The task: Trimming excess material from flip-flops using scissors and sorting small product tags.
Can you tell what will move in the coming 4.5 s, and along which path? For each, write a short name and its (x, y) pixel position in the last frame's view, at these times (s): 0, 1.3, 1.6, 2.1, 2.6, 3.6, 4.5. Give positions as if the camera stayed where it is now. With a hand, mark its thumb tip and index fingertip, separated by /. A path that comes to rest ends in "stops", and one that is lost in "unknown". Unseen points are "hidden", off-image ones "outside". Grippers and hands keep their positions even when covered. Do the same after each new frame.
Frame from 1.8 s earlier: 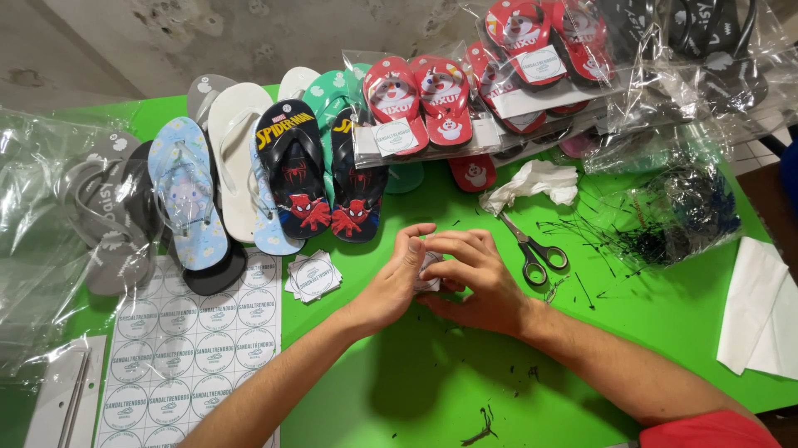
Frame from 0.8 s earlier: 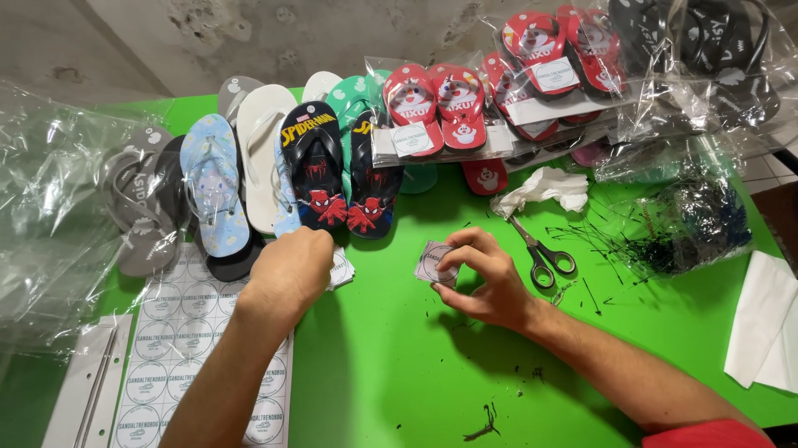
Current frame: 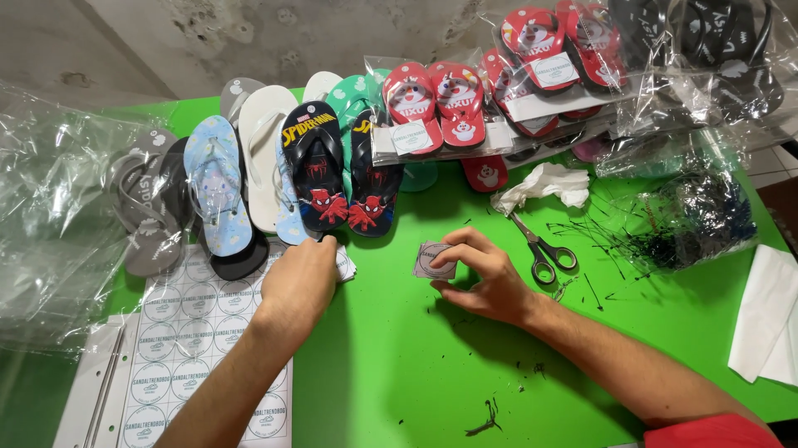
loose pile of small white tags: (342, 265) (404, 279) (408, 279) (410, 279) (412, 280) (413, 285) (406, 287)
left hand: (311, 270)/(319, 262) (392, 287)/(393, 233) (414, 303)/(387, 249) (412, 304)/(385, 272) (410, 308)/(389, 268) (410, 307)/(397, 276) (398, 309)/(390, 277)
right hand: (438, 281)/(438, 265) (449, 256)/(452, 247) (448, 257)/(451, 249) stops

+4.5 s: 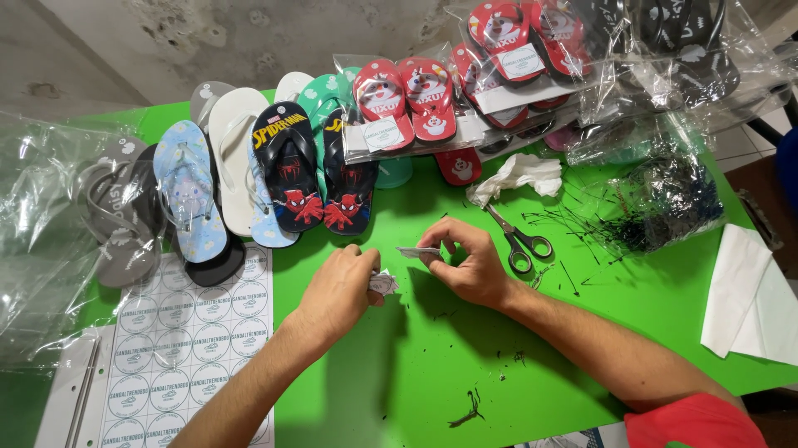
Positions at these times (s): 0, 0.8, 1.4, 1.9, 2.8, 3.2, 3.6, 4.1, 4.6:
loose pile of small white tags: (382, 283) (382, 277) (385, 266) (376, 257) (377, 252) (386, 248) (400, 250) (411, 252) hidden
left hand: (378, 306)/(369, 274) (379, 300)/(367, 266) (364, 284)/(371, 268) (362, 276)/(364, 250) (357, 272)/(358, 254) (363, 261)/(373, 231) (380, 261)/(390, 245) (390, 257)/(401, 238) (399, 255)/(410, 223)
right hand: (423, 253)/(422, 247) (422, 251)/(423, 246) (423, 251)/(422, 246) (424, 251)/(423, 244) (422, 251)/(423, 245) (420, 255)/(421, 254) (419, 253)/(420, 251) (423, 249)/(426, 243) (425, 240)/(431, 231)

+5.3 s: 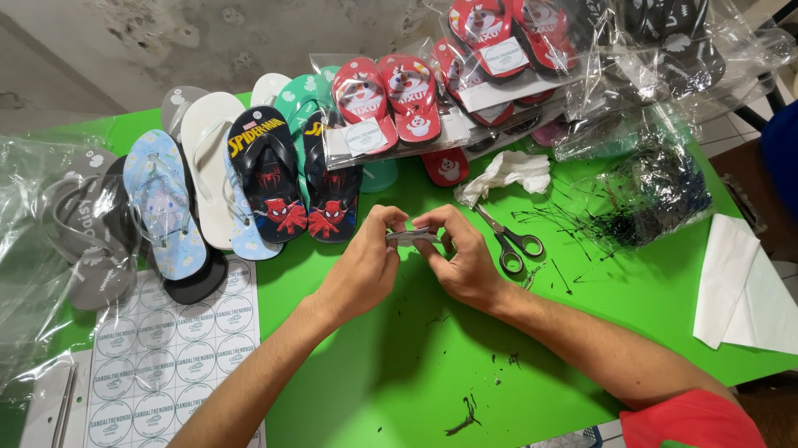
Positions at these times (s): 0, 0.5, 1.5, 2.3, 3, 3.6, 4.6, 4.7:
left hand: (386, 245)/(402, 216) (388, 250)/(394, 220) (387, 238)/(390, 213) (398, 244)/(396, 222) (389, 244)/(397, 218) (405, 254)/(428, 210) (398, 267)/(403, 202) (400, 267)/(410, 205)

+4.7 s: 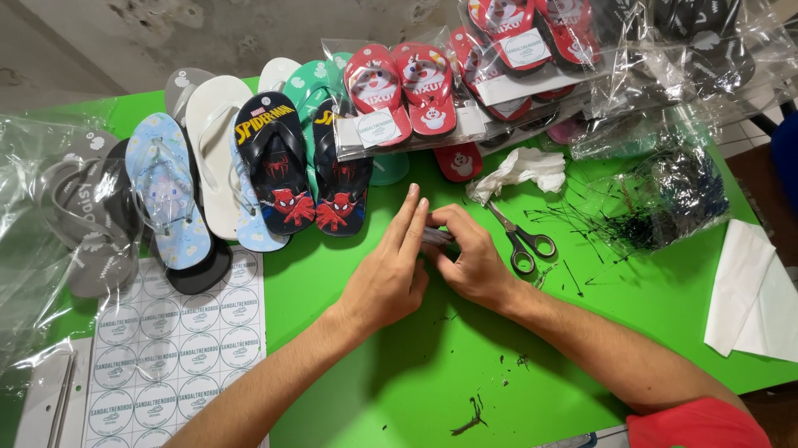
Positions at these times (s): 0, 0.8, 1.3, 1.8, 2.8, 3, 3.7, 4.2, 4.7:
neat stack of small white tags: (435, 236) (434, 231) (437, 231) (431, 236) (423, 247) (419, 253) (389, 279) (337, 284) (304, 283)
left hand: (411, 265)/(425, 202) (418, 268)/(451, 217) (419, 272)/(424, 205) (410, 253)/(427, 209) (425, 250)/(418, 241) (422, 256)/(410, 254) (406, 284)/(422, 267) (348, 305)/(367, 281) (308, 293)/(305, 273)
right hand: (424, 243)/(422, 224) (435, 241)/(422, 219) (428, 235)/(425, 219) (427, 240)/(423, 233) (410, 273)/(425, 221) (413, 271)/(421, 231) (388, 295)/(394, 274) (347, 302)/(344, 291) (309, 301)/(309, 292)

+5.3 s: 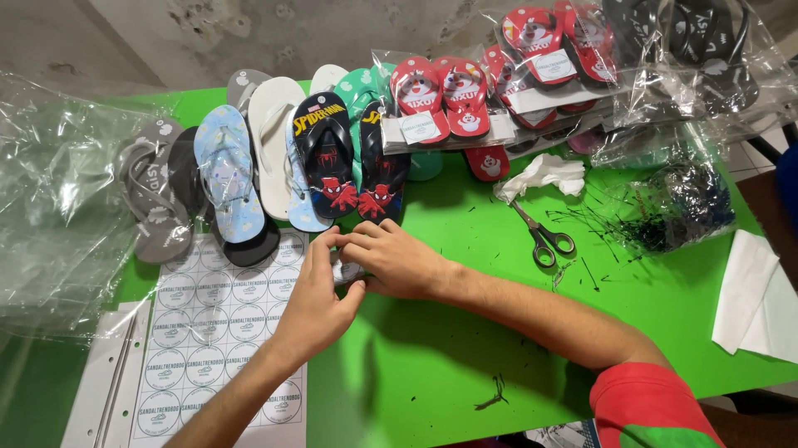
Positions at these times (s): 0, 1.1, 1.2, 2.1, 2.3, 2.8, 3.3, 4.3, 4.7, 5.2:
black-handled scissors: (549, 217) (549, 217) (554, 234) (548, 228) (550, 230) (555, 252) (582, 229) (526, 207) (546, 187) (527, 179)
black Spider-Man flip-flop: (325, 154) (325, 154) (325, 154) (312, 152) (287, 157) (381, 230) (409, 243) (428, 249) stops
black Spider-Man flip-flop: (384, 164) (384, 164) (384, 164) (371, 167) (356, 171) (446, 245) (471, 253) (457, 219) (471, 226) (458, 196)
left hand: (360, 286)/(345, 241) (378, 170)/(353, 125) (372, 166)/(358, 120) (348, 143)/(362, 128) (326, 151)/(344, 137) (419, 225)/(436, 205) (461, 241)/(456, 212) (444, 202)/(425, 192) (484, 232)/(474, 207) (463, 188)/(461, 181)
right hand: (360, 284)/(350, 259) (516, 260)/(514, 238) (547, 257)/(544, 236) (546, 252)/(541, 224) (548, 253)/(541, 227) (550, 274)/(551, 242) (567, 250)/(574, 208) (479, 221)/(484, 203) (506, 208)/(508, 194) (499, 211)/(497, 187)

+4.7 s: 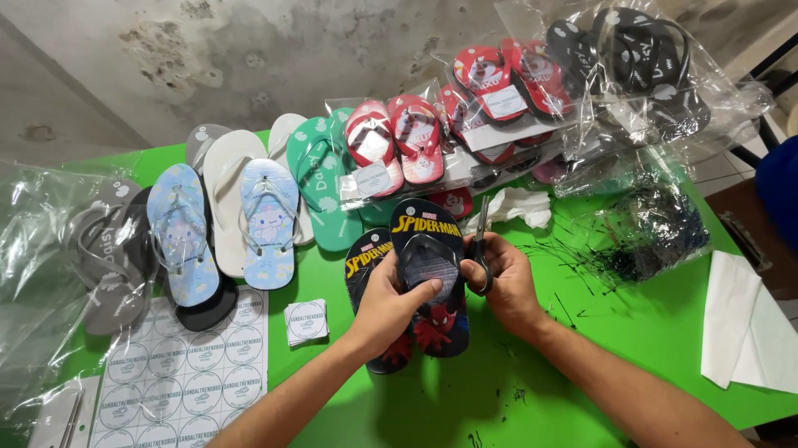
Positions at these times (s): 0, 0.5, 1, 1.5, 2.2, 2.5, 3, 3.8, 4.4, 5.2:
black-handled scissors: (480, 245) (469, 240) (454, 257) (445, 289) (440, 296) (440, 297) (440, 295) stops
black Spider-Man flip-flop: (430, 275) (408, 248) (390, 236) (376, 230) (374, 231) (376, 233) stops
left hand: (439, 283)/(429, 256) (407, 243)/(406, 235) (411, 268)/(385, 222) (405, 252)/(390, 241) (411, 271)/(391, 243) (420, 274)/(400, 253) (420, 278)/(404, 254) (418, 282)/(409, 262) (415, 280)/(407, 260) (419, 287)/(411, 260)
right hand: (460, 256)/(463, 240) (454, 259)/(453, 233) (441, 285)/(440, 261) (438, 321)/(430, 294) (431, 325)/(427, 293) (432, 323)/(426, 290) (432, 321)/(428, 291) (432, 323)/(431, 294) (430, 319)/(430, 291) (432, 315)/(431, 292)

